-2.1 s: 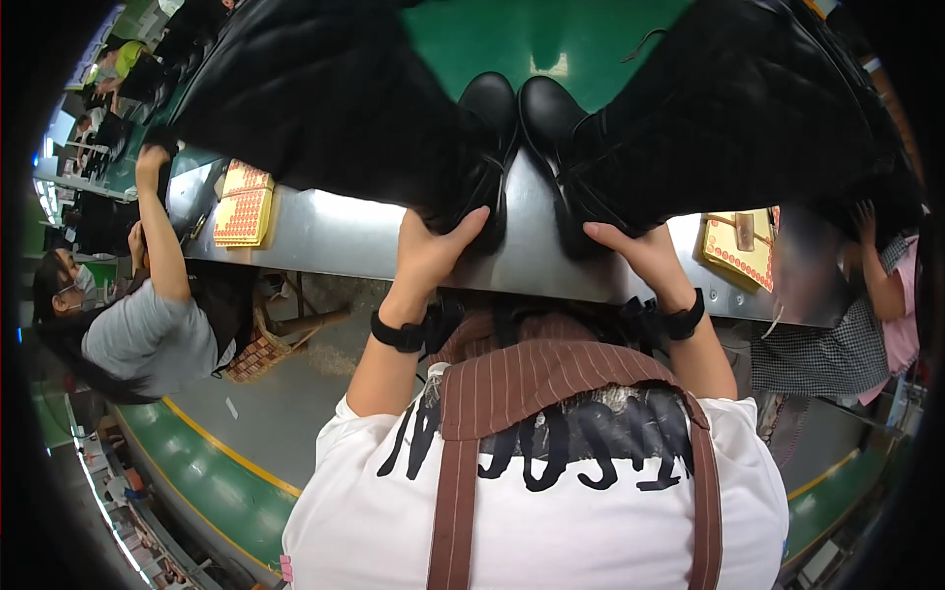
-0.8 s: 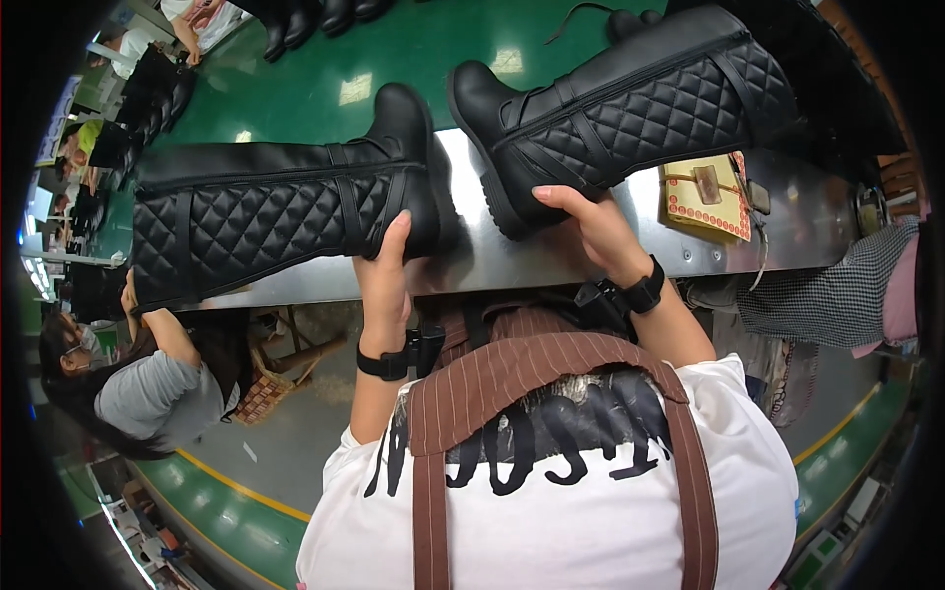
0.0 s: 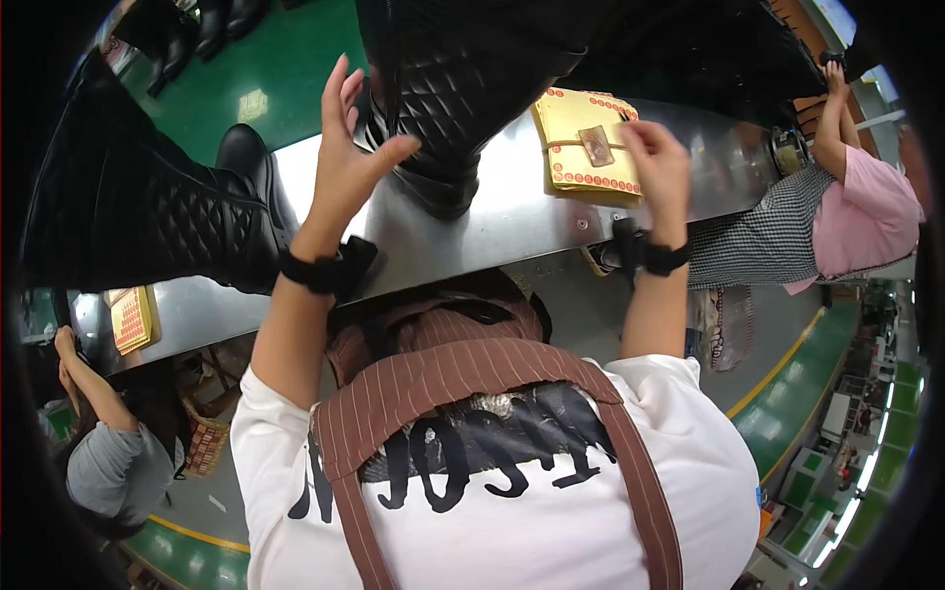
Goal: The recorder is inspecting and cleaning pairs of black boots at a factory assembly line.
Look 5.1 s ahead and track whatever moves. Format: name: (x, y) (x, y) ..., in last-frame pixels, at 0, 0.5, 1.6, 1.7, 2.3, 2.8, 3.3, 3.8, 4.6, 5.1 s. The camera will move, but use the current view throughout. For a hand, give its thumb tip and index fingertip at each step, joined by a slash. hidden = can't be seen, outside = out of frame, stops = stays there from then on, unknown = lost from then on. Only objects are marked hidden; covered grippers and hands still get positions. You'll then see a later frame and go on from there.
black quilted tall boot: (450, 88) (528, 67) (524, 81) (525, 82) (518, 84) stops
small brown rubber cleaning block: (675, 138) (688, 131) (534, 150) (522, 152) (531, 167) (553, 172) (564, 170) (575, 176) (569, 150) (583, 145)
left hand: (418, 139)/(352, 66) (515, 76)/(444, 52) (531, 72)/(452, 52) stops
right hand: (615, 138)/(622, 133) (678, 129)/(688, 131) (521, 151)/(548, 150) (512, 147)/(540, 144) (529, 163)/(551, 160) (545, 170)/(564, 166) (561, 173)/(577, 165) (564, 169)/(591, 164) (555, 148)/(582, 143) (549, 153)/(562, 126)

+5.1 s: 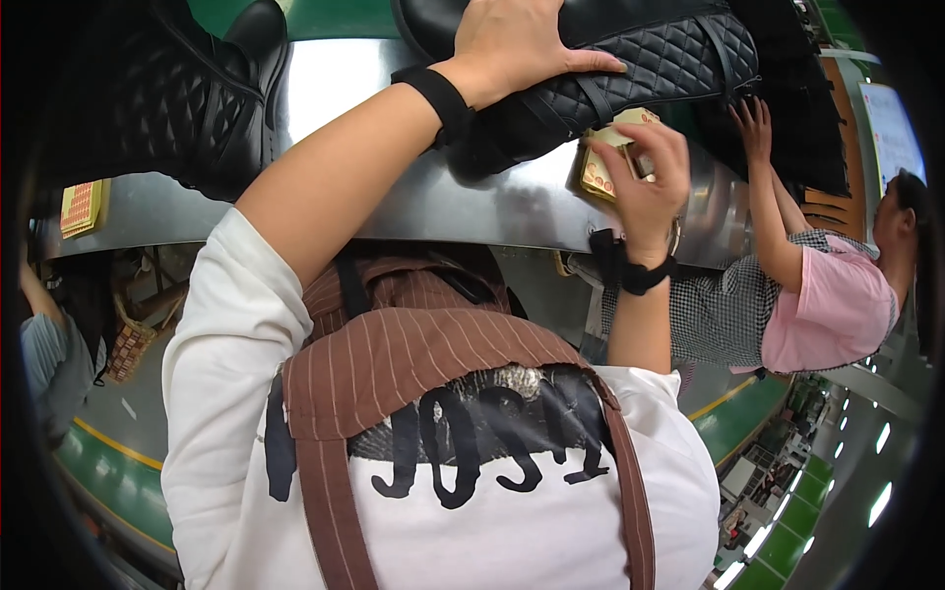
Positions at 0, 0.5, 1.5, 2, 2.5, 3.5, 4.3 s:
black quilted tall boot: (165, 103) (165, 103) (165, 103) (165, 103) (165, 103) (165, 124) (350, 99)
black quilted tall boot: (594, 71) (590, 72) (591, 66) (590, 63) (560, 33) (548, 70) (622, 180)
left hand: (619, 62)/(548, 11) (616, 62)/(546, 9) (612, 60)/(537, 15) (610, 58)/(533, 15) (415, 122)/(377, 45) (305, 130)/(304, 100) (257, 132)/(234, 54)
right hand: (593, 151)/(618, 131) (566, 139)/(579, 136) (554, 148)/(572, 155) (571, 142)/(569, 155) (468, 146)/(488, 104) (422, 137)/(409, 111) (470, 32)/(421, 18)

